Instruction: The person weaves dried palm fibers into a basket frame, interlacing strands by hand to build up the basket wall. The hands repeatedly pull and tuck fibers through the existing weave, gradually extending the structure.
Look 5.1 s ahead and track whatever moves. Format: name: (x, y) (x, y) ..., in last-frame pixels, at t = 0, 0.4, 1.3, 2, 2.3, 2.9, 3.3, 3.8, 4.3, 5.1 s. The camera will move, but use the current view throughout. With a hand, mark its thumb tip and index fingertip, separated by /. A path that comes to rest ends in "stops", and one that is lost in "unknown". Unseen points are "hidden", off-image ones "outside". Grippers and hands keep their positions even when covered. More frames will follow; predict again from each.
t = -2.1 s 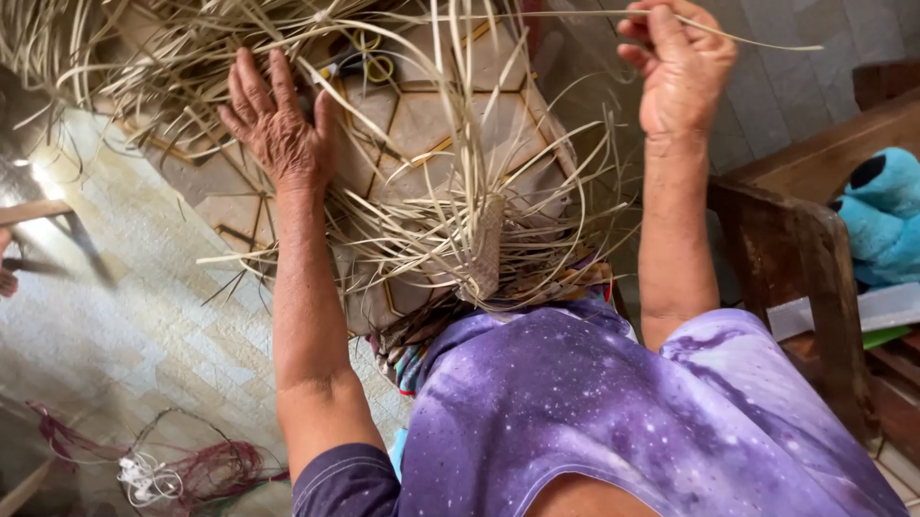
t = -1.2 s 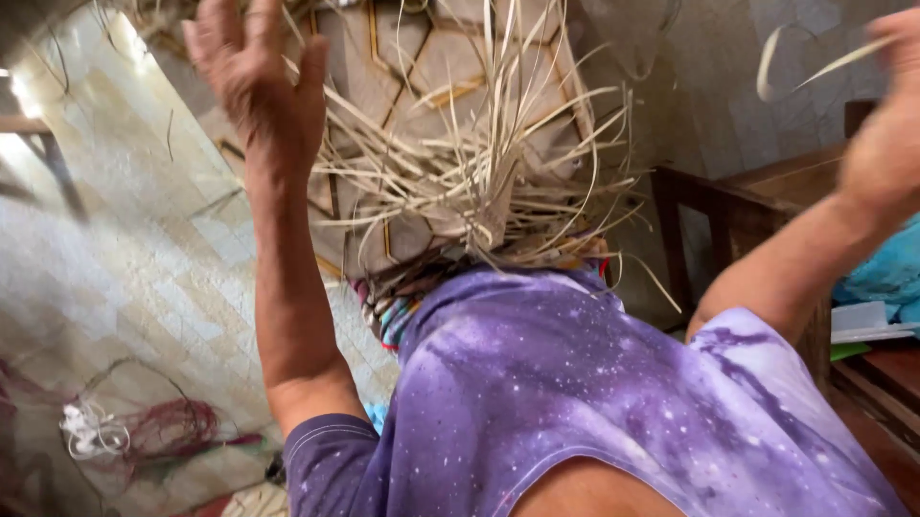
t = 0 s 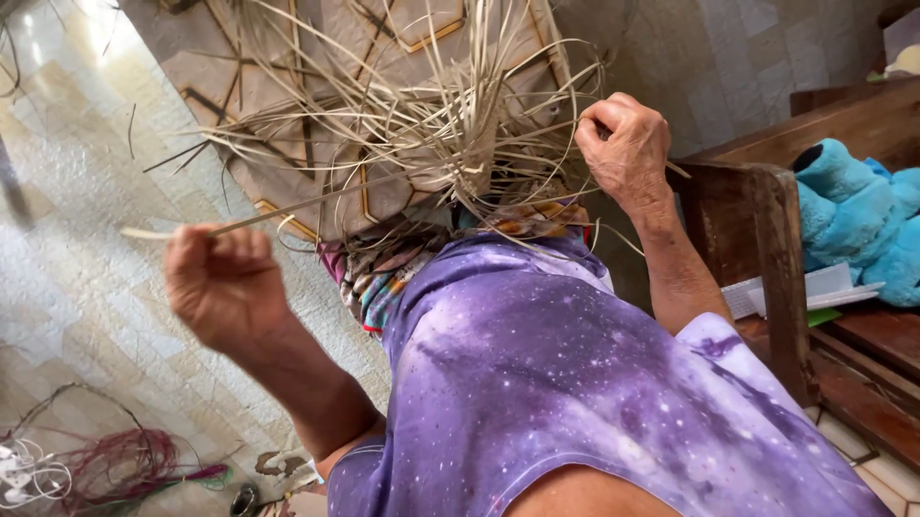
long dried palm strip: (388, 178) (321, 176) (473, 198) (556, 162) (373, 223) (448, 204) (458, 192) (461, 192) (471, 189) (466, 186)
left hand: (193, 234)/(200, 248) (115, 267)/(158, 238) (426, 192)/(428, 189) (325, 216)/(327, 214) (357, 201)/(354, 191) (424, 179)/(420, 178) (442, 177)/(437, 178) (441, 174)/(433, 179) (454, 175)/(446, 181) (460, 180)/(454, 180)
right hand: (593, 123)/(587, 135) (582, 118)/(578, 126) (510, 208)/(520, 223) unknown

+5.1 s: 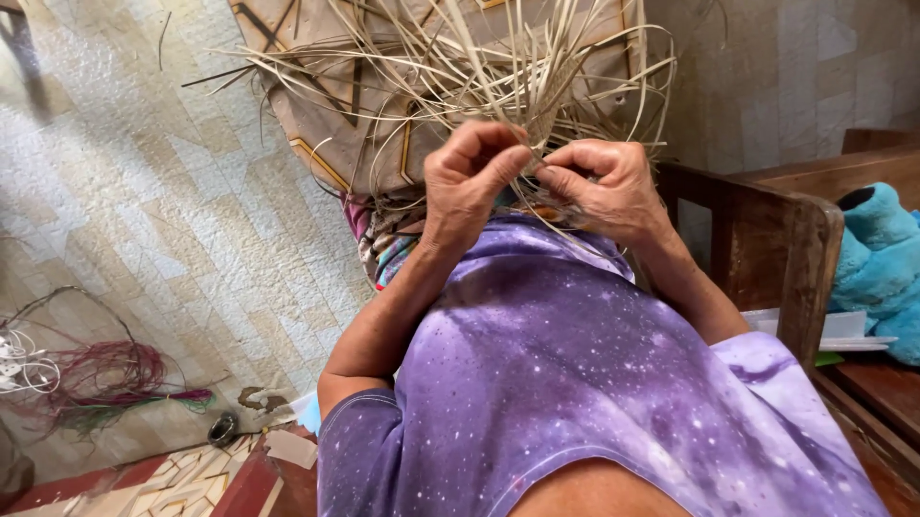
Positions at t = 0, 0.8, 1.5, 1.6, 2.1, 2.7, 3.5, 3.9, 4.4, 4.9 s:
long dried palm strip: (529, 155) (506, 130) (510, 128) (514, 141) (426, 125) (473, 129) (492, 121) (497, 123) (516, 131) (521, 146)
left hand: (526, 146)/(519, 145) (488, 136)/(482, 132) (489, 129)/(484, 124) (495, 132)/(487, 128) (519, 167)/(506, 156) (508, 143)/(507, 141) (519, 143)/(521, 140) (517, 139)/(520, 138) (531, 152)/(530, 147) (503, 154)/(502, 141)
right hand: (535, 173)/(537, 174) (531, 129)/(528, 126) (538, 131)/(536, 137) (549, 160)/(543, 159) (535, 177)/(528, 172) (533, 180)/(536, 171) (533, 179)/(533, 171) (535, 179)/(535, 172) (537, 171)/(537, 143) (541, 172)/(543, 163)

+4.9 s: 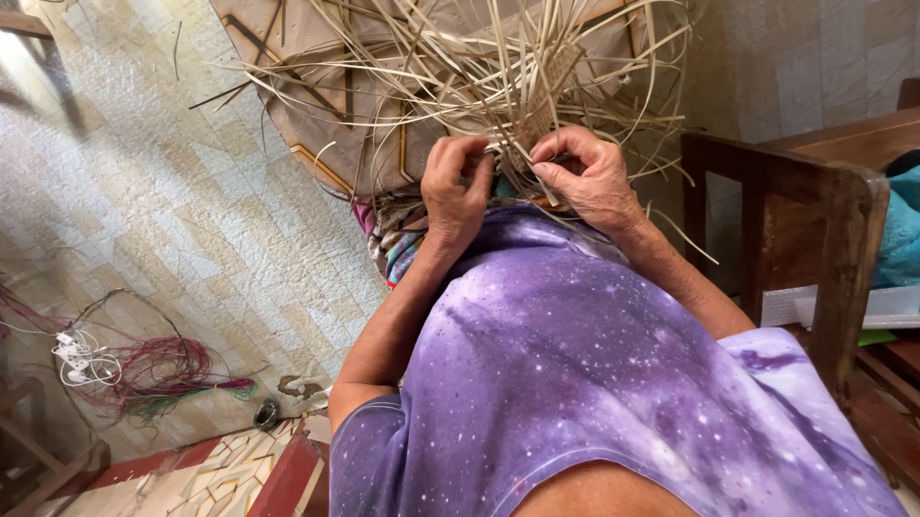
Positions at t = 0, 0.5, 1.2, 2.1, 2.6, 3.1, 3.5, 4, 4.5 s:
left hand: (492, 151)/(489, 138) (493, 150)/(492, 146) (484, 153)/(482, 144) (506, 155)/(490, 136) (504, 154)/(489, 138) (502, 157)/(481, 138) (509, 147)/(493, 132) (509, 151)/(501, 144) (514, 152)/(506, 152)
right hand: (533, 166)/(535, 156) (528, 165)/(531, 159) (522, 167)/(527, 160) (521, 163)/(527, 156) (520, 163)/(523, 156) (520, 162)/(523, 155) (520, 160)/(525, 153) (516, 169)/(518, 165) (520, 176)/(519, 171)

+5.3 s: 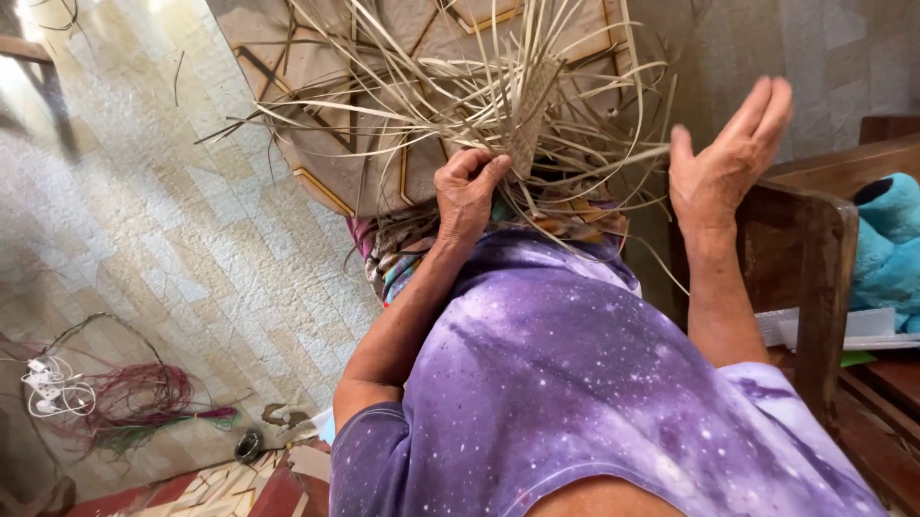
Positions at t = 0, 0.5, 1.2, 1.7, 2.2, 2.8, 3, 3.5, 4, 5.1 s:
left hand: (507, 158)/(500, 162) (503, 152)/(502, 157) (505, 153)/(501, 159) (518, 149)/(511, 158) (481, 162)/(487, 159) (503, 164)/(496, 162) (502, 165)/(498, 161) (494, 167)/(494, 162) (499, 170)/(502, 171) (510, 170)/(512, 171)
right hand: (674, 132)/(750, 83) (510, 161)/(498, 142) (426, 212)/(425, 206) (505, 179)/(524, 150) (502, 185)/(508, 165) (505, 184)/(511, 168) (507, 183)/(511, 161) (504, 190)/(510, 160) (499, 159)/(491, 158) (534, 177)/(525, 167)

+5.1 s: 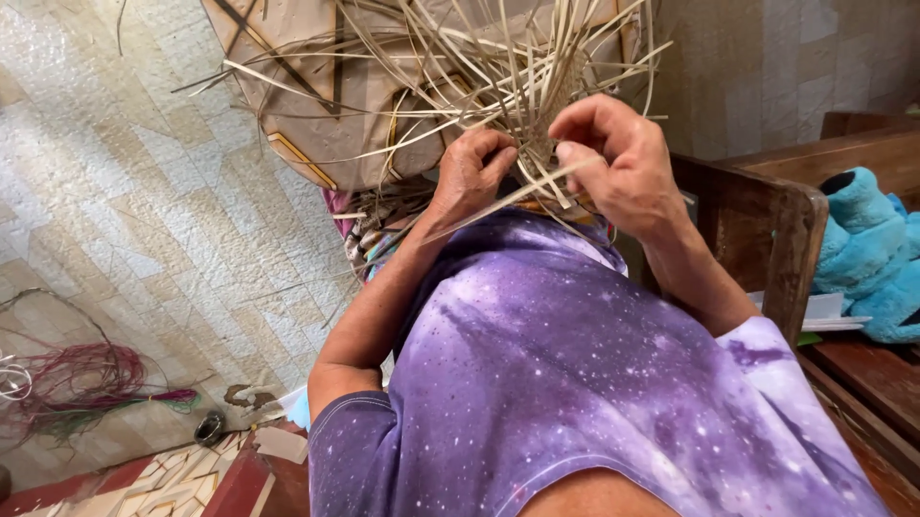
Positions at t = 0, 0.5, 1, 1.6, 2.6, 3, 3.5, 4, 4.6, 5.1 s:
right hand: (551, 156)/(543, 145) (536, 179)/(536, 185) (527, 177)/(530, 193) (536, 149)/(523, 139) (510, 136)/(515, 123) (521, 183)/(524, 172) (559, 167)/(564, 151) (536, 184)/(537, 195) (522, 176)/(531, 179) (525, 193)/(528, 184)

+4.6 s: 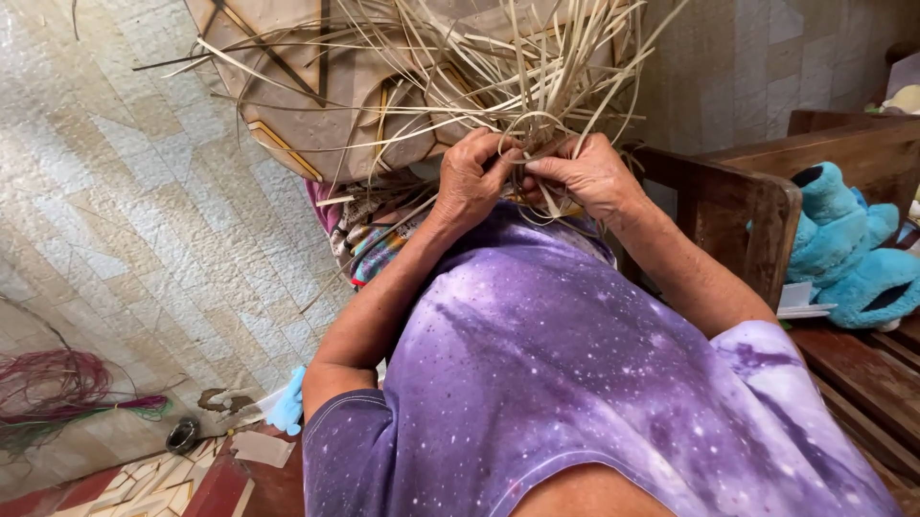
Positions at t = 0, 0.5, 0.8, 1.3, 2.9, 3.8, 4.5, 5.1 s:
partly woven palm basket: (549, 109) (546, 110) (547, 100) (543, 110) (491, 85) (501, 95) (514, 87) (525, 77)
left hand: (519, 148)/(520, 146) (513, 143)/(515, 141) (512, 147)/(515, 141) (507, 147)/(500, 153) (465, 111)/(462, 123) (479, 127)/(475, 140) (487, 127)/(477, 126) (492, 120)/(482, 124)
right hand: (518, 165)/(526, 168) (520, 182)/(523, 174) (524, 141)/(519, 132) (533, 147)/(528, 127) (821, 44)/outside unknown

